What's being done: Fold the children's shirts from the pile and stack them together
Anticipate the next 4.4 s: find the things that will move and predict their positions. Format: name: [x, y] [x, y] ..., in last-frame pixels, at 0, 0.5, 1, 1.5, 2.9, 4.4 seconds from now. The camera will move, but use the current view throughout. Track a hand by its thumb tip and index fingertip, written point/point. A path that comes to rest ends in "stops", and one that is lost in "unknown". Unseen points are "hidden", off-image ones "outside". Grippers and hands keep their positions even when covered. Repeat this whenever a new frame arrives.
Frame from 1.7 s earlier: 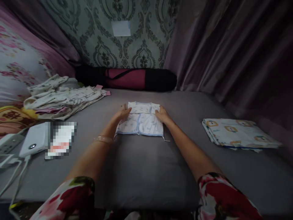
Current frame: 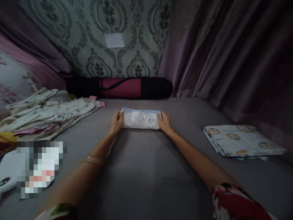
white baby shirt with blue trim: [141, 119] [141, 120] [141, 120] [140, 120] [144, 125] [144, 125]
left hand: [123, 113]/[124, 115] [124, 115]/[123, 118] [124, 121]/[121, 123] [122, 126]/[119, 127] [143, 125]/[141, 119] [133, 123]/[129, 117]
right hand: [158, 115]/[157, 116] [158, 114]/[159, 115] [157, 118]/[161, 121] [157, 120]/[160, 121] [145, 126]/[142, 119] [156, 121]/[158, 115]

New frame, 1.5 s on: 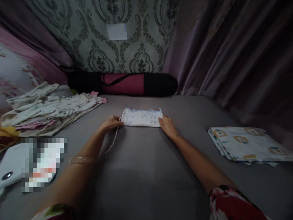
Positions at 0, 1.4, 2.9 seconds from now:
white baby shirt with blue trim: [142, 118] [146, 123] [146, 123]
left hand: [124, 124]/[121, 125] [145, 123]/[143, 117] [135, 121]/[131, 115]
right hand: [160, 119]/[163, 120] [148, 125]/[145, 117] [159, 119]/[161, 114]

